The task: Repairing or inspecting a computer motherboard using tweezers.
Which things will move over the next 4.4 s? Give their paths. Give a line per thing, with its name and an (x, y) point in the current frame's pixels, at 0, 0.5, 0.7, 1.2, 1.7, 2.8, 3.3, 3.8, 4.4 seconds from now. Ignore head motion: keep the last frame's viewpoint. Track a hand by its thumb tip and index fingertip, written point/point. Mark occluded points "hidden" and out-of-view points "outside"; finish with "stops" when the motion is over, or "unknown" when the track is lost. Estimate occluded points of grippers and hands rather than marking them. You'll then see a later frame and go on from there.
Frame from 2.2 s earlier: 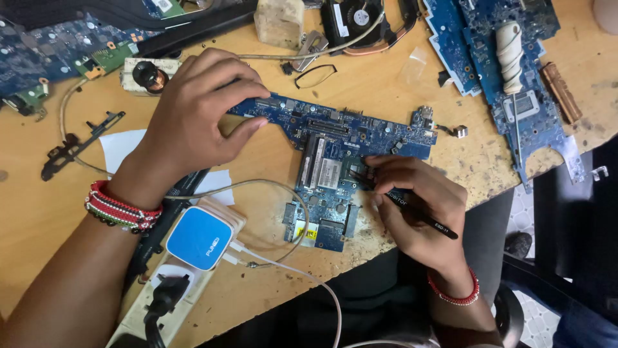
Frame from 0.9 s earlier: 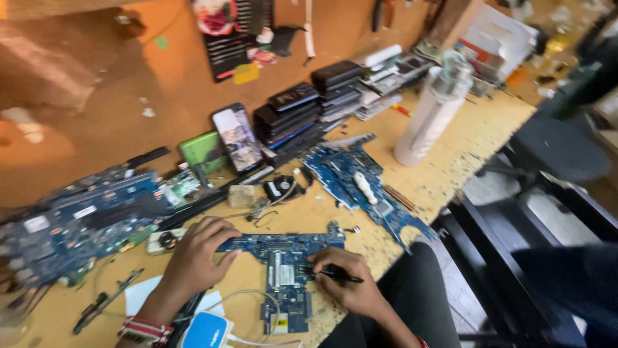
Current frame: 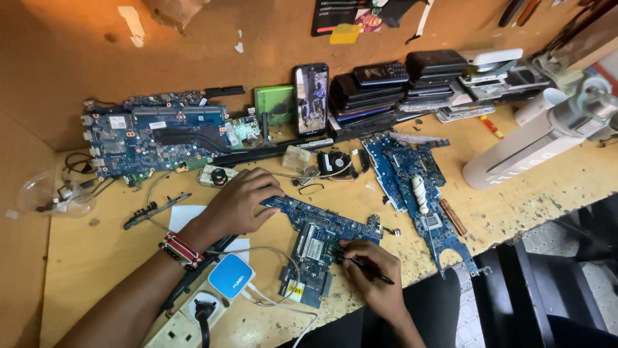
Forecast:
black tweezers: (366, 267) (376, 230) (374, 224) (368, 215) (375, 212) stops
left hand: (279, 212)/(282, 197) (284, 156)/(287, 138) (282, 151)/(285, 133) (281, 139)/(285, 125) (285, 138)/(289, 121) (289, 138)/(293, 120) stops
right hand: (346, 260)/(343, 259) (354, 218)/(352, 221) (350, 212)/(349, 215) (345, 206)/(346, 204) (350, 199)/(351, 201) (350, 197)/(351, 196) stops

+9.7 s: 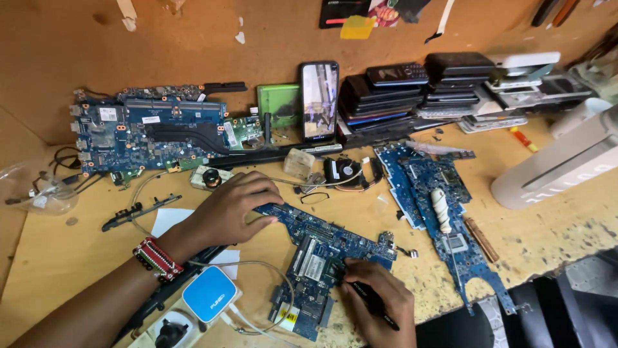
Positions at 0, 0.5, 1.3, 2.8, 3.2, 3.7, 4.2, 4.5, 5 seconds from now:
left hand: (277, 220)/(282, 206) (276, 221)/(282, 204) (276, 216)/(278, 206) (274, 180)/(285, 166) (254, 204)/(258, 197) (257, 204)/(254, 200) (259, 205)/(255, 200) stops

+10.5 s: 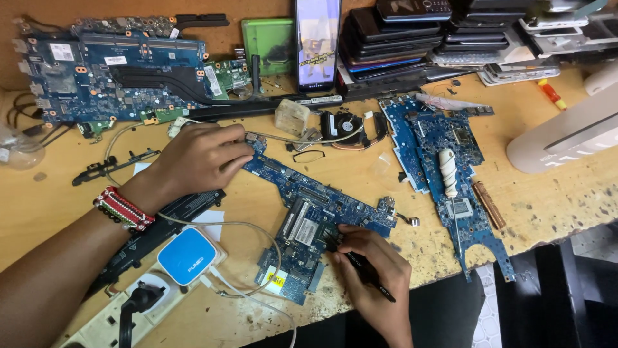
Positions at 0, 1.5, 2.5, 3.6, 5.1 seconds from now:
left hand: (250, 154)/(247, 156) (221, 146)/(248, 141) (234, 22)/(223, 39) (261, 157)/(265, 157) (251, 150)/(267, 154)

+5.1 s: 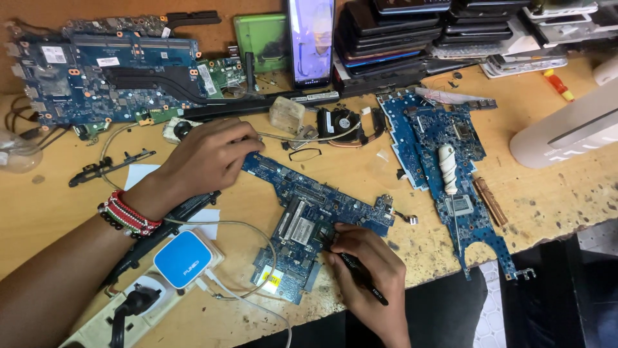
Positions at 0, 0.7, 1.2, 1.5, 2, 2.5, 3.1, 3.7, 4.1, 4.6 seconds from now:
black tweezers: (357, 271) (356, 269) (357, 269) (358, 271) (357, 271) (356, 271) (357, 270) (356, 270) (378, 268) (365, 268)
left hand: (244, 144)/(261, 148) (241, 144)/(261, 148) (241, 144)/(260, 149) (242, 144)/(261, 149) (242, 145)/(261, 150) (243, 147)/(261, 151) (242, 147)/(262, 151) (243, 148)/(263, 152) (248, 151)/(263, 155) (270, 177)/(266, 165)
right hand: (326, 253)/(328, 251) (327, 253)/(328, 249) (327, 253)/(328, 249) (329, 252)/(328, 249) (326, 253)/(327, 249) (325, 253)/(327, 249) (325, 254)/(328, 249) (326, 255)/(327, 249) (349, 247)/(354, 251) (340, 252)/(337, 257)

